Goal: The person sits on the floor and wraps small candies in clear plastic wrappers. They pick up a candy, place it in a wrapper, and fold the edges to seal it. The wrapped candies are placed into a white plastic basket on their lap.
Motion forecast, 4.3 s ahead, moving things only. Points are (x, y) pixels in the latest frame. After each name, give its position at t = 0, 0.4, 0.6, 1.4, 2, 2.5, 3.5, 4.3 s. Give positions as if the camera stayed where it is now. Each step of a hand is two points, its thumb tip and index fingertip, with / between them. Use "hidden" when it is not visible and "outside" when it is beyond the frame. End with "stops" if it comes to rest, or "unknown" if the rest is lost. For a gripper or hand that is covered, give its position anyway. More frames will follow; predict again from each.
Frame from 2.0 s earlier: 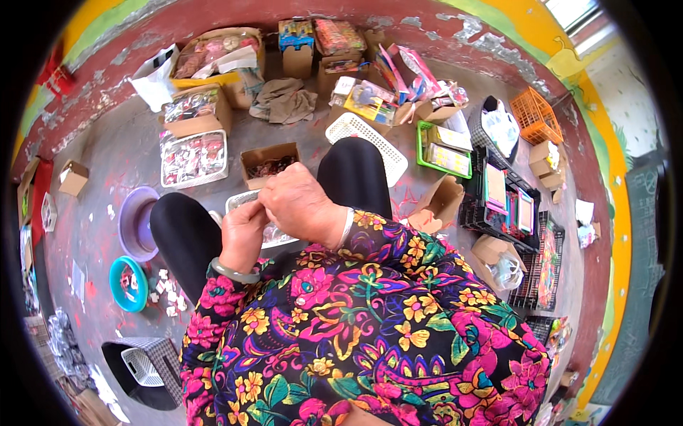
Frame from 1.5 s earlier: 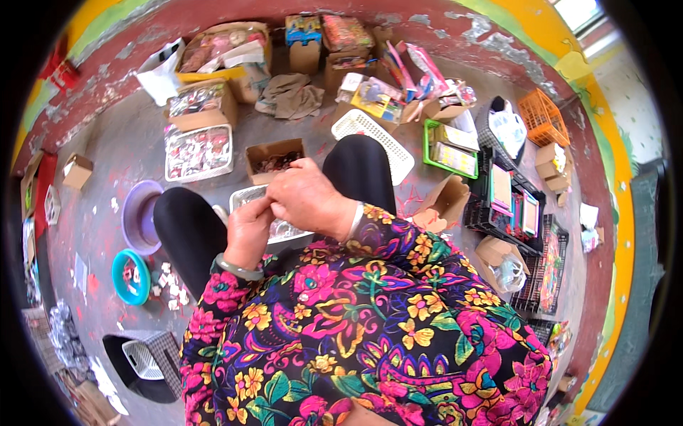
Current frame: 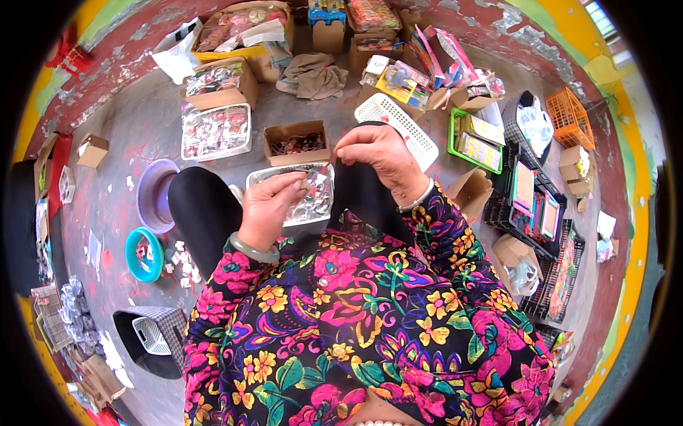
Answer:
clear bag with beige bow-shaped item: (303, 192) (287, 194) (293, 196) (293, 199) (295, 197) (295, 193) (305, 198) (302, 200)
thin red adhesive backing strip: (327, 166) (442, 162) (440, 207) hidden hidden hidden hidden hidden
left hand: (295, 184)/(302, 175) (275, 180)/(284, 174) (278, 180)/(286, 174) (279, 181)/(288, 174) (273, 179)/(285, 170) (270, 179)/(281, 168) (276, 182)/(288, 171) (272, 174)/(286, 172)
right hand: (344, 153)/(339, 151) (450, 159)/(447, 155) (448, 200)/(445, 199) (433, 237)/(438, 230) (443, 158)/(439, 156) (299, 175)/(296, 168) (311, 177)/(302, 171) (312, 181)/(299, 182)

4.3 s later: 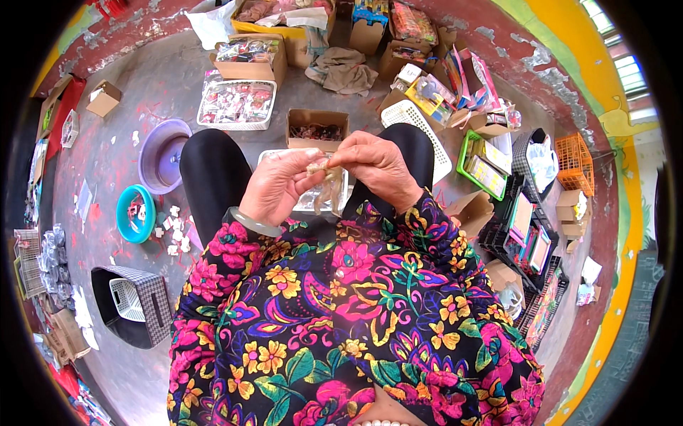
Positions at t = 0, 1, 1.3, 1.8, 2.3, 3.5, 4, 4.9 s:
clear bag with beige bow-shaped item: (330, 183) (329, 174) (330, 177) (336, 177) (331, 178) (311, 161) (320, 156) (315, 160)
left hand: (306, 151)/(319, 152) (309, 152)/(319, 146) (309, 152)/(319, 148) (302, 142)/(320, 141) (316, 157)/(325, 157) (291, 142)/(304, 146) (312, 153)/(317, 147) (313, 159)/(319, 150)
right hand: (343, 167)/(331, 164) (341, 154)/(336, 153) (342, 153)/(340, 152) (349, 147)/(348, 153) (341, 149)/(341, 155) (329, 154)/(325, 157) (333, 153)/(329, 161) (328, 163)/(326, 158)

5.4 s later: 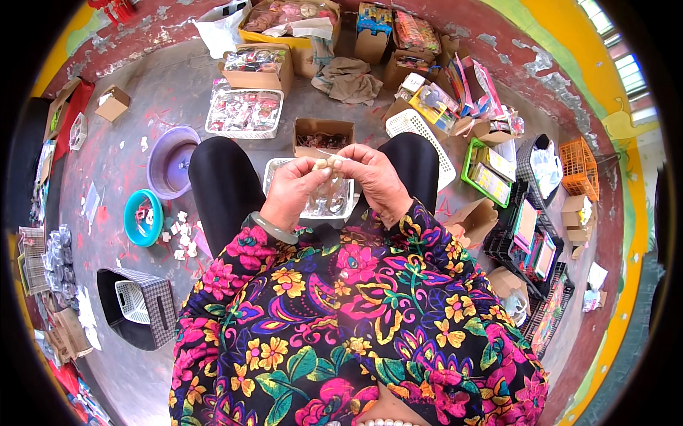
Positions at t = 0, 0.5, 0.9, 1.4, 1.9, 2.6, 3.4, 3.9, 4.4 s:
clear bag with beige bow-shaped item: (330, 175) (334, 172) (333, 169) (323, 169) (324, 170) (321, 169) (319, 177) (311, 167) (314, 170)
left hand: (325, 171)/(329, 165) (320, 171)/(326, 164) (318, 170)/(321, 164) (314, 165)/(319, 162) (322, 168)/(325, 160) (316, 166)/(320, 165) (317, 170)/(323, 165) (300, 156)/(308, 150) (298, 156)/(306, 156)
right hand: (338, 162)/(335, 159) (344, 155)/(339, 152) (340, 165)/(333, 162) (333, 170)/(327, 167) (335, 173)/(330, 171) (318, 191)/(311, 183) (315, 198)/(313, 205) (325, 182)/(323, 188) (326, 183)/(327, 188)

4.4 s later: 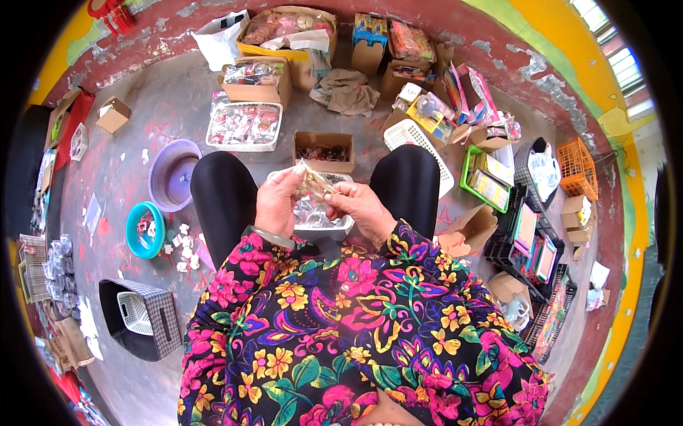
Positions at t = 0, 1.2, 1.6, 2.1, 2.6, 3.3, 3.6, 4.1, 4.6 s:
clear bag with beige bow-shaped item: (314, 183) (320, 189) (335, 183) (336, 185) hidden hidden hidden hidden hidden
bundle of clear red-edged bags: hidden hidden (417, 155) (417, 155) (417, 155) (416, 154) (423, 143) (350, 133) (320, 174)
left hand: (298, 169)/(306, 169) (305, 183)/(312, 179) (258, 169)/(268, 167) (267, 172)/(277, 171) (274, 171)/(279, 181) (270, 181)/(275, 191) (274, 182)/(279, 193) (318, 173)/(323, 159) (308, 173)/(312, 155)
right hand: (326, 196)/(327, 201) (336, 199)/(335, 201) (352, 187)/(351, 189) (349, 185)/(347, 180) (498, 150)/(492, 150) (411, 163)/(419, 161) (419, 152)/(422, 154) (359, 154)/(363, 153) (333, 176)/(339, 162)

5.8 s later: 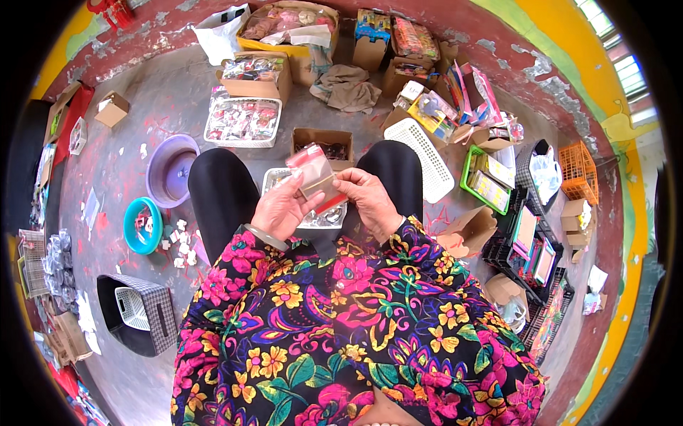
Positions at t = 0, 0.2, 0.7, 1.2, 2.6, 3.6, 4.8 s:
bundle of clear red-edged bags: (317, 179) (318, 183) (323, 191) (322, 188) (322, 190) (322, 197) (309, 182)
left hand: (297, 174)/(309, 170) (298, 176)/(309, 171) (312, 182)/(323, 178) (310, 184)/(318, 178) (305, 178)/(320, 177) (316, 191)/(327, 186) (297, 176)/(305, 170)
right hand: (337, 182)/(334, 180) (335, 186)/(331, 186) (335, 176)/(339, 178) (337, 180)/(344, 178) (335, 181)/(330, 176) (332, 191)/(327, 190) (359, 160)/(341, 174)

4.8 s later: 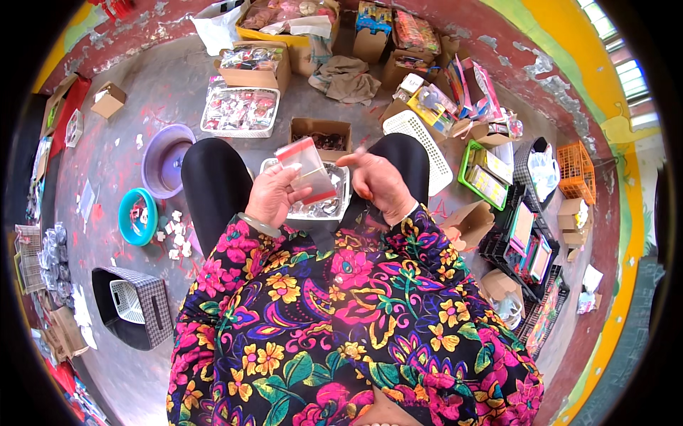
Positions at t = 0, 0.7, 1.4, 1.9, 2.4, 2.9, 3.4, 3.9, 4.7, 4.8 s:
bundle of clear red-edged bags: (307, 170) (418, 107) (410, 132) stops
single clear red-edged bag: hidden hidden (446, 146) (352, 133) (323, 152) (315, 186) (314, 179) (316, 181) stops
left hand: (295, 166)/(303, 160) (291, 163)/(303, 161) (292, 169)/(302, 171) (307, 174)/(313, 166) (301, 172)/(309, 172) (308, 184)/(308, 181) (301, 171)/(305, 165) (308, 179)/(313, 178) (316, 186)/(320, 185) (316, 187)/(320, 186)
right hand: (358, 151)/(340, 164) (430, 132)/(425, 132) (451, 136)/(448, 146) (384, 120)/(376, 121) (353, 149)/(353, 144) (324, 183)/(322, 179) (328, 170)/(327, 168) (324, 176)/(321, 169) (322, 182)/(323, 182) (321, 181)/(322, 182)

